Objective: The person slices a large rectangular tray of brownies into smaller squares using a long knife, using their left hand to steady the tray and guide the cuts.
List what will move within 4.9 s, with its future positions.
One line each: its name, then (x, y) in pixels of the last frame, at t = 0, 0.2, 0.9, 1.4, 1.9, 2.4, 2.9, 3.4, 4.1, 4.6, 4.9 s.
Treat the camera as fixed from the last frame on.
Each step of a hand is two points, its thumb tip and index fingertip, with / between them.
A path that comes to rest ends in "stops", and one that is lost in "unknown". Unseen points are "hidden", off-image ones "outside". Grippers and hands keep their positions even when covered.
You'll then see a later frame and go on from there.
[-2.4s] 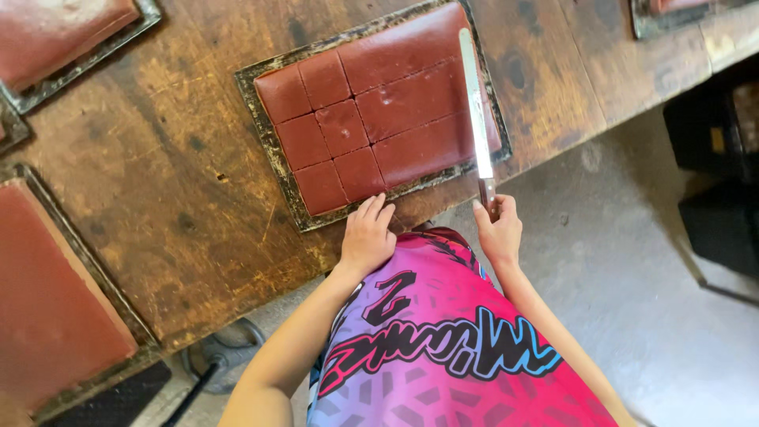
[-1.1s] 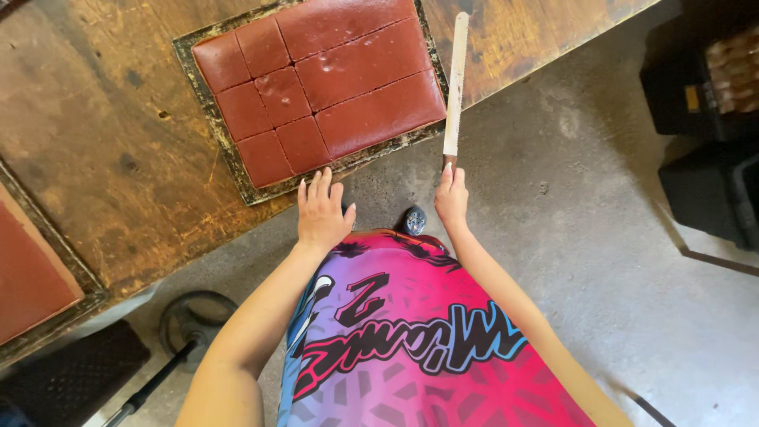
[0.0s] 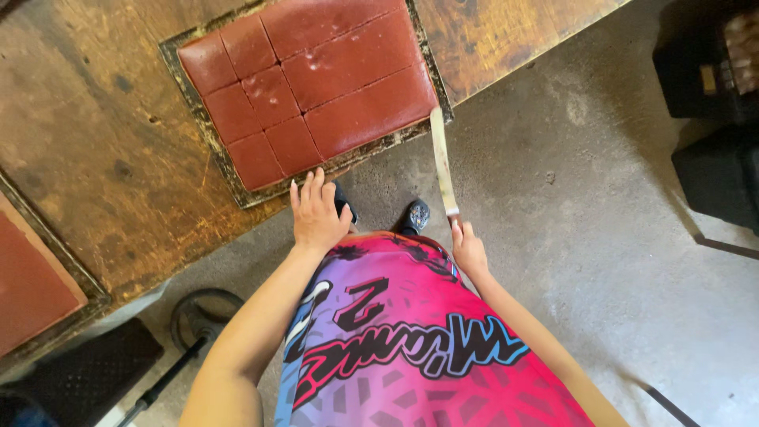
long serrated knife with wooden handle: (446, 176) (451, 193) (434, 98) (434, 101) (437, 100) (436, 108) (434, 142) (442, 163) (458, 104) (465, 152) (451, 114)
metal tray of sliced brownies: (307, 81) (306, 77) (300, 79) (301, 80) (300, 78) (300, 80) (299, 79) (283, 81) (276, 88) (289, 89) (299, 93)
left hand: (347, 208)/(332, 185) (345, 208)/(330, 185) (341, 206)/(330, 184) (338, 206)/(330, 186) (338, 206)/(328, 185) (337, 204)/(328, 183) (337, 204)/(329, 182) (336, 203)/(325, 182) (360, 197)/(351, 169) (392, 184)/(384, 150) (388, 206)/(381, 174)
right hand: (454, 227)/(460, 228) (463, 246)/(467, 245) (431, 164)/(428, 174) (431, 167)/(435, 171) (422, 165)/(419, 171) (422, 171)/(420, 175) (425, 190)/(430, 194) (446, 217)/(446, 223) (438, 172)/(438, 175) (445, 206)/(440, 209) (452, 188)/(444, 195)

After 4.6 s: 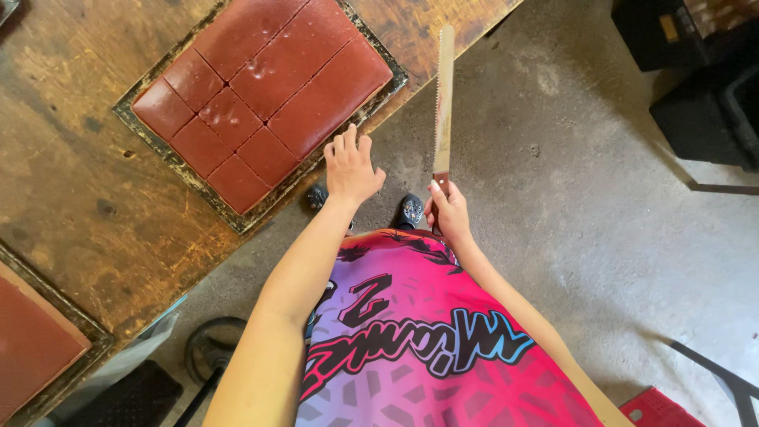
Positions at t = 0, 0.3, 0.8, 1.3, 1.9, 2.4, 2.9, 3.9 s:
long serrated knife with wooden handle: (444, 128) (423, 95) (410, 102) (408, 126) (423, 169) (462, 168) (423, 112) (308, 64)
metal tray of sliced brownies: (262, 97) (272, 99) (277, 99) (276, 93) (279, 94) (277, 94) (271, 91) (263, 72)
left hand: (378, 172)/(365, 141) (379, 195)/(366, 164) (377, 194)/(367, 169) (379, 196)/(369, 170) (379, 193)/(369, 168) (379, 194)/(369, 168) (373, 189)/(365, 165) (315, 167)/(306, 156)
right hand: (434, 185)/(430, 189) (438, 166)/(432, 176) (420, 166)/(424, 167) (424, 182)/(427, 184) (439, 207)/(441, 207) (466, 228)/(477, 219) (440, 175)/(425, 189) (359, 108)/(341, 125)

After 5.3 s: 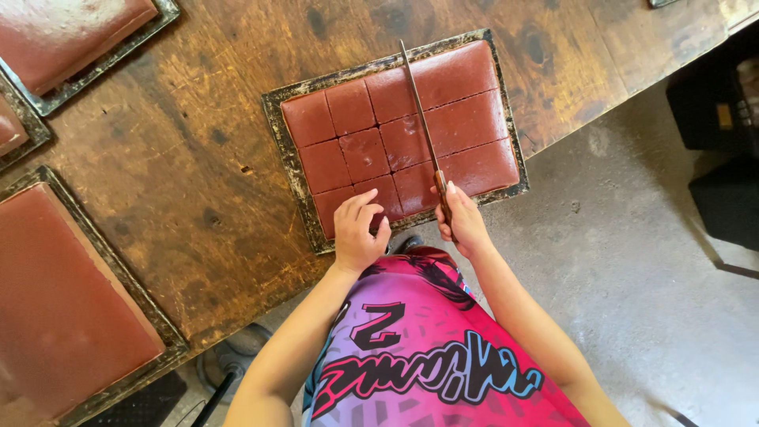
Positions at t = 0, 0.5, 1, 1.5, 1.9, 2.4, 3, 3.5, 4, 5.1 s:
long serrated knife with wooden handle: (428, 140) (424, 139) (426, 142) (422, 133) (424, 135) (422, 142) (430, 189) (433, 206) (490, 288) (473, 140)
left hand: (385, 220)/(380, 210) (394, 223)/(389, 206) (421, 214)/(396, 167) (422, 211)/(397, 164) (422, 207)/(397, 162) (418, 207)/(405, 161) (418, 206)/(404, 162) (416, 205)/(402, 162) (419, 206)/(405, 162) (434, 205)/(421, 157)
right hand: (452, 186)/(433, 192) (449, 190)/(431, 203) (451, 193)/(436, 208) (445, 182)/(432, 195) (451, 184)/(438, 200) (445, 184)/(432, 200) (449, 228)/(438, 240) (459, 258)/(447, 271) (525, 335)/(505, 348) (497, 186)/(477, 201)

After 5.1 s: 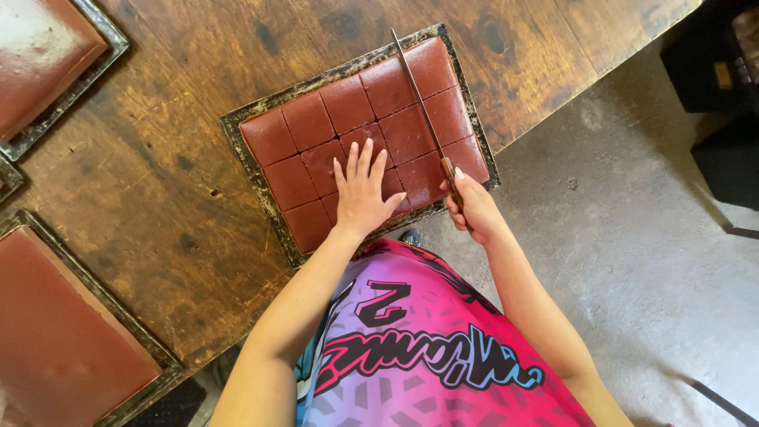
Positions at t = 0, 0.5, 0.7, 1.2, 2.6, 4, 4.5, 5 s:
long serrated knife with wooden handle: (431, 128) (429, 118) (427, 122) (429, 127) (434, 179) (514, 87) (444, 155) (402, 217)
metal tray of sliced brownies: (362, 142) (362, 142) (362, 142) (362, 142) (362, 142) (374, 130) (325, 124) (290, 110)
left hand: (402, 198)/(382, 152) (418, 198)/(401, 151) (431, 199)/(414, 146) (428, 201)/(419, 144) (422, 196)/(408, 143) (347, 255)/(320, 228) (353, 232)/(342, 211) (372, 236)/(364, 222)
right hand: (460, 172)/(444, 189) (455, 161)/(443, 179) (458, 173)/(445, 189) (456, 174)/(443, 193) (461, 224)/(451, 238) (507, 144)/(513, 147) (439, 202)/(444, 197) (443, 252)/(427, 264)

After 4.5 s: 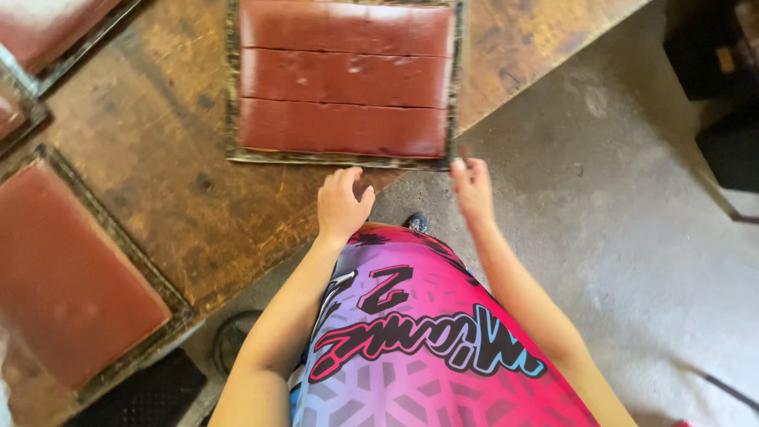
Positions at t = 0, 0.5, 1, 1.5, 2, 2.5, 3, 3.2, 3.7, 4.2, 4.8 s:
long serrated knife with wooden handle: (463, 119) (418, 178) (422, 178) (416, 178) (419, 184) (408, 173) (416, 189) (409, 175) (480, 237) (492, 344) (454, 359)
metal tray of sliced brownies: (345, 78) (312, 61) (312, 61) (312, 61) (313, 63) (311, 67) (313, 68) (310, 63) (295, 53) (322, 61) (336, 69)
left hand: (369, 189)/(358, 167) (387, 196)/(379, 183) (384, 192)/(376, 181) (384, 186)/(377, 176) (387, 146)/(393, 165) (386, 151)/(391, 168) (385, 148)/(389, 165) (384, 149)/(389, 164) (376, 136)/(383, 153) outside outside
right hand: (455, 166)/(460, 163) (458, 214)/(442, 227) (458, 215)/(443, 229) (456, 219)/(442, 232) (457, 228)/(444, 241) (444, 221)/(436, 235) (453, 234)/(446, 253) (443, 218)/(436, 235) (516, 275)/(498, 290) (493, 340)/(486, 349) (446, 356)/(454, 356)

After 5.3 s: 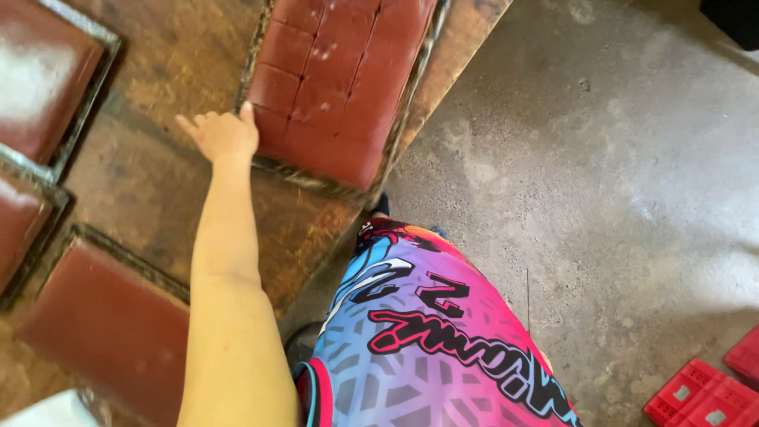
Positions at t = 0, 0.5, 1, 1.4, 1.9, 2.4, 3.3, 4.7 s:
long serrated knife with wooden handle: (529, 308) (549, 239) (469, 194) (460, 188) (463, 195) (457, 187) (466, 201) (571, 379)
metal tray of sliced brownies: (340, 59) (365, 75) (365, 71) (365, 71) (369, 72) (368, 71) (366, 73) (375, 107)
left hand: (247, 104)/(224, 121) (397, 184)/(382, 200) (427, 193)/(420, 182) (426, 192)/(418, 182) (437, 159)/(435, 173) (436, 153)/(437, 173) (437, 153)/(441, 171) (398, 239)/(401, 243)
right hand: (538, 342)/(539, 344) (558, 267)/(548, 274) (504, 238)/(485, 245) (497, 233)/(479, 242) (497, 242)/(482, 252) (492, 233)/(479, 245) (506, 252)/(493, 266) (577, 365)/(569, 385)

